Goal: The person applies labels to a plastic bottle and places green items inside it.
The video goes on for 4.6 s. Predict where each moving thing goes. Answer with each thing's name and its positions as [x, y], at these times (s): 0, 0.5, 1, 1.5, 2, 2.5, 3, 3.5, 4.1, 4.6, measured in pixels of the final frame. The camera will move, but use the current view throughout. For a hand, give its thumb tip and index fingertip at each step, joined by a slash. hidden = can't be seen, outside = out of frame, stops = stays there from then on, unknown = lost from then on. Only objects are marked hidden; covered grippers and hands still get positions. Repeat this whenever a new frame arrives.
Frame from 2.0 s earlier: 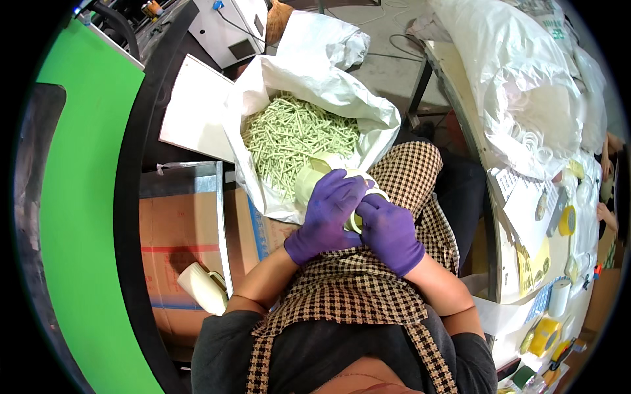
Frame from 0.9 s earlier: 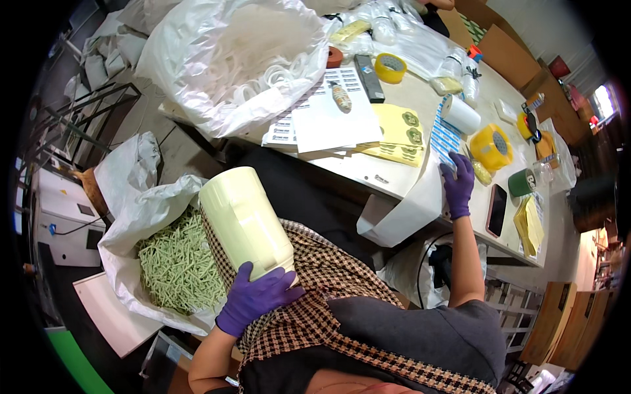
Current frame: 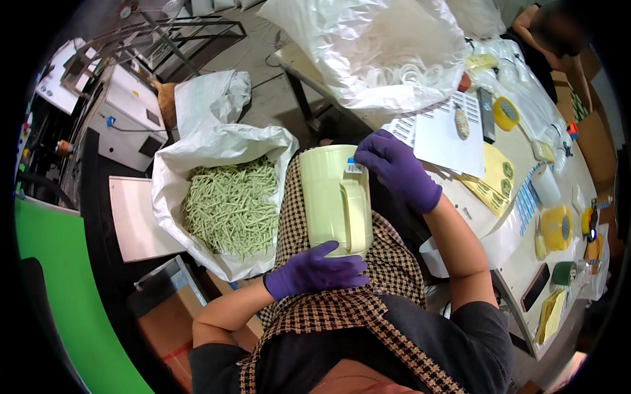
pale green plastic flask with handle: [336, 204] [333, 203] [289, 229] [340, 230] [332, 226] [329, 225] [328, 223] [326, 226] [333, 225] [326, 225]
small blue and white label: [354, 165] [334, 159] hidden hidden hidden hidden hidden hidden hidden hidden
round green flower sticker: hidden hidden hidden hidden hidden [487, 188] [405, 223] [345, 237] [347, 233] [349, 230]
left hand: [341, 271]/[367, 279] [339, 272]/[364, 278] [215, 227]/[210, 139] [313, 176]/[325, 142] [300, 158]/[328, 152] [292, 159]/[317, 152] [286, 157]/[306, 154] [280, 162]/[303, 154] [309, 163]/[317, 162] [293, 158]/[311, 159]
right hand: [364, 159]/[364, 158] [339, 154]/[353, 136] [489, 184]/[491, 172] [486, 174]/[490, 169] [486, 172]/[493, 164] [499, 172]/[490, 174] [416, 216]/[410, 189] [346, 237]/[350, 190] [368, 273]/[375, 234] [423, 191]/[420, 173]

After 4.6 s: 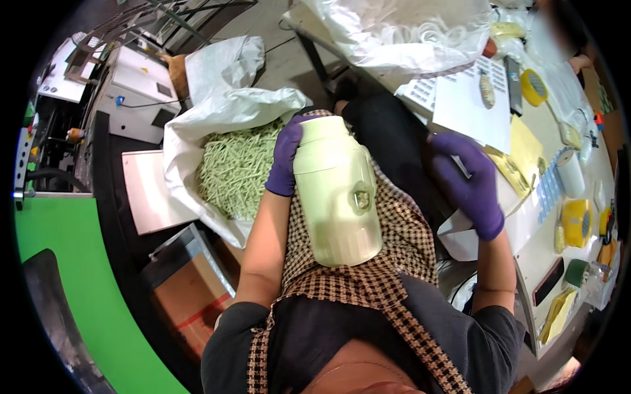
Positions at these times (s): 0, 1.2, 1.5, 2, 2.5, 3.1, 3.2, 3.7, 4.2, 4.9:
pale green plastic flask with handle: [337, 192] [339, 193] [339, 193] [335, 195] [355, 184] [357, 183] [357, 183] [357, 183] [354, 190] [349, 201]
small clear printed label: hidden hidden hidden hidden hidden hidden hidden hidden [363, 174] [357, 186]
small tape-wrapped blade: [487, 91] [487, 91] [487, 91] [487, 91] [487, 91] [479, 103] [474, 108] [444, 141] [399, 185] [399, 198]
left hand: [300, 122]/[320, 122] [294, 130]/[319, 125] [293, 133]/[319, 126] [290, 136]/[316, 129] [340, 115]/[331, 106] [438, 152]/[451, 115] [438, 154]/[452, 117] [439, 150]/[453, 120] [342, 128]/[351, 112] [358, 184]/[358, 116]
right hand: [441, 160]/[438, 140] [374, 205]/[385, 204] [361, 204]/[367, 185] [358, 176]/[379, 141] [488, 105]/[493, 92] [474, 101]/[471, 78] [463, 102]/[461, 86] [468, 85]/[465, 75] [385, 193]/[375, 173] [387, 205]/[368, 183]

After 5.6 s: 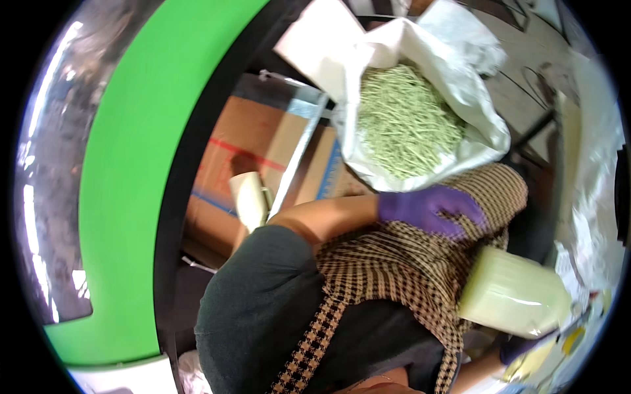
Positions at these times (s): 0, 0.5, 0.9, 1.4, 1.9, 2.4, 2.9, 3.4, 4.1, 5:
pale green plastic flask with handle: [249, 200] [253, 207] [241, 175] [269, 154] [454, 205] [456, 181] [454, 105] [450, 175] [447, 177] [495, 219]
left hand: [454, 238]/[477, 222] [254, 231]/[260, 238] [221, 177]/[209, 177] [278, 151]/[254, 136] [433, 230]/[455, 184] [455, 243]/[482, 229] [414, 115]/[341, 39] [426, 203]/[437, 143] [444, 233]/[479, 184] [430, 276]/[445, 284]
right hand: [544, 295]/[542, 279] [579, 299]/[591, 288] [545, 259]/[553, 245] [508, 263]/[514, 249] [420, 239]/[434, 214] [429, 246]/[441, 236] [594, 244]/[598, 242] [604, 245]/[606, 252] [454, 219]/[453, 211] [512, 376]/[520, 380]

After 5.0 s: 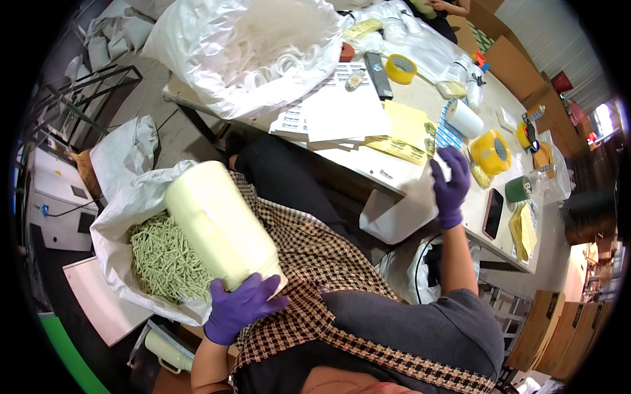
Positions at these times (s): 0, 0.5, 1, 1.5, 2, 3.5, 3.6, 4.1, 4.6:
pale green plastic flask with handle: [225, 227] [243, 211] [249, 218] [244, 220] [217, 245] [267, 212] stops
small blue and white label: hidden [451, 165] [253, 179] [230, 177] hidden hidden hidden hidden hidden
left hand: [278, 296]/[280, 289] [283, 274]/[306, 267] [288, 274]/[309, 271] [280, 279]/[305, 275] [156, 240]/[166, 218] [393, 137]/[410, 116] [389, 134]/[403, 114] [385, 135]/[398, 111] [387, 128]/[396, 105]
right hand: [431, 163]/[439, 150] [448, 169]/[453, 169] [258, 168]/[260, 169] [230, 182]/[235, 166] [416, 134]/[419, 122] [410, 139]/[414, 129] [411, 137]/[414, 130] [413, 135]/[417, 124] [415, 133]/[416, 126]

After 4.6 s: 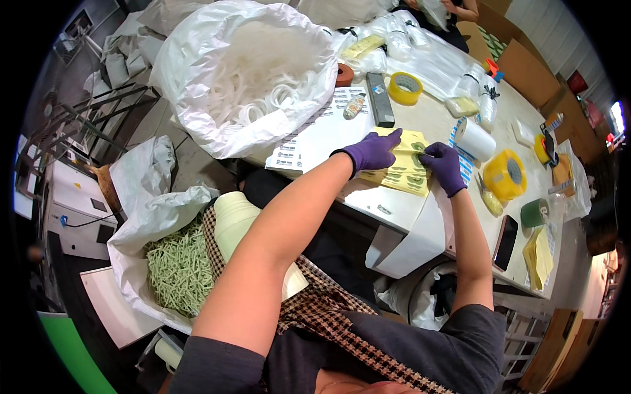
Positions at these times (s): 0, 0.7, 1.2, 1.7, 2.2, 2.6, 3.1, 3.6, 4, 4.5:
pale green plastic flask with handle: [258, 248] [258, 248] [258, 248] [258, 248] [258, 248] [258, 248] [258, 248] [252, 257] [241, 277] [238, 279]
round green flower sticker: [419, 162] [419, 162] [419, 162] [419, 162] [419, 162] [417, 161] [411, 159] [330, 258] [231, 294] [212, 298]
left hand: [389, 158]/[399, 131] [393, 162]/[403, 137] [406, 169]/[408, 141] [404, 184]/[409, 145] [402, 184]/[408, 174] [403, 180]/[392, 174] [392, 184]/[393, 158] [249, 189]/[237, 181] [203, 235]/[204, 221] [207, 234]/[207, 219]
right hand: [421, 160]/[422, 152] [418, 158]/[418, 149] [420, 166]/[420, 150] [417, 163]/[436, 133] [412, 175]/[413, 151] [413, 160]/[416, 153] [426, 170]/[424, 168] [362, 240]/[358, 237] [261, 260]/[259, 263] [255, 266]/[255, 261]

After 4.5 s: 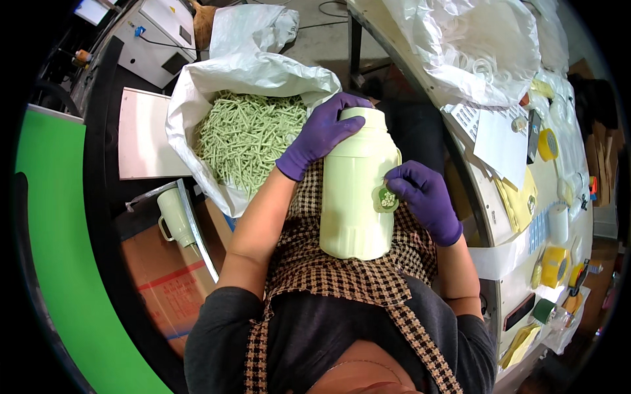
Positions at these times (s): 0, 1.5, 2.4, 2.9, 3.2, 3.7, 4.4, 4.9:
pale green plastic flask with handle: [359, 185] [373, 171] [374, 176] [395, 187] [387, 178] [387, 178] [387, 178] [382, 188]
small tape-wrapped blade: [519, 123] [519, 123] [519, 123] [519, 123] [519, 123] [509, 143] [480, 167] [444, 193]
left hand: [362, 121]/[364, 107] [381, 243]/[349, 164] [338, 170]/[335, 130] [422, 140]/[425, 118] [454, 160]/[465, 129] [461, 169]/[476, 136] [465, 160]/[460, 149] [394, 126]/[403, 111]
right hand: [389, 185]/[388, 180] [393, 215]/[409, 184] [402, 240]/[415, 196] [472, 159]/[485, 140] [508, 138]/[519, 130] [506, 141]/[510, 124] [490, 127]/[489, 116] [431, 195]/[433, 175]

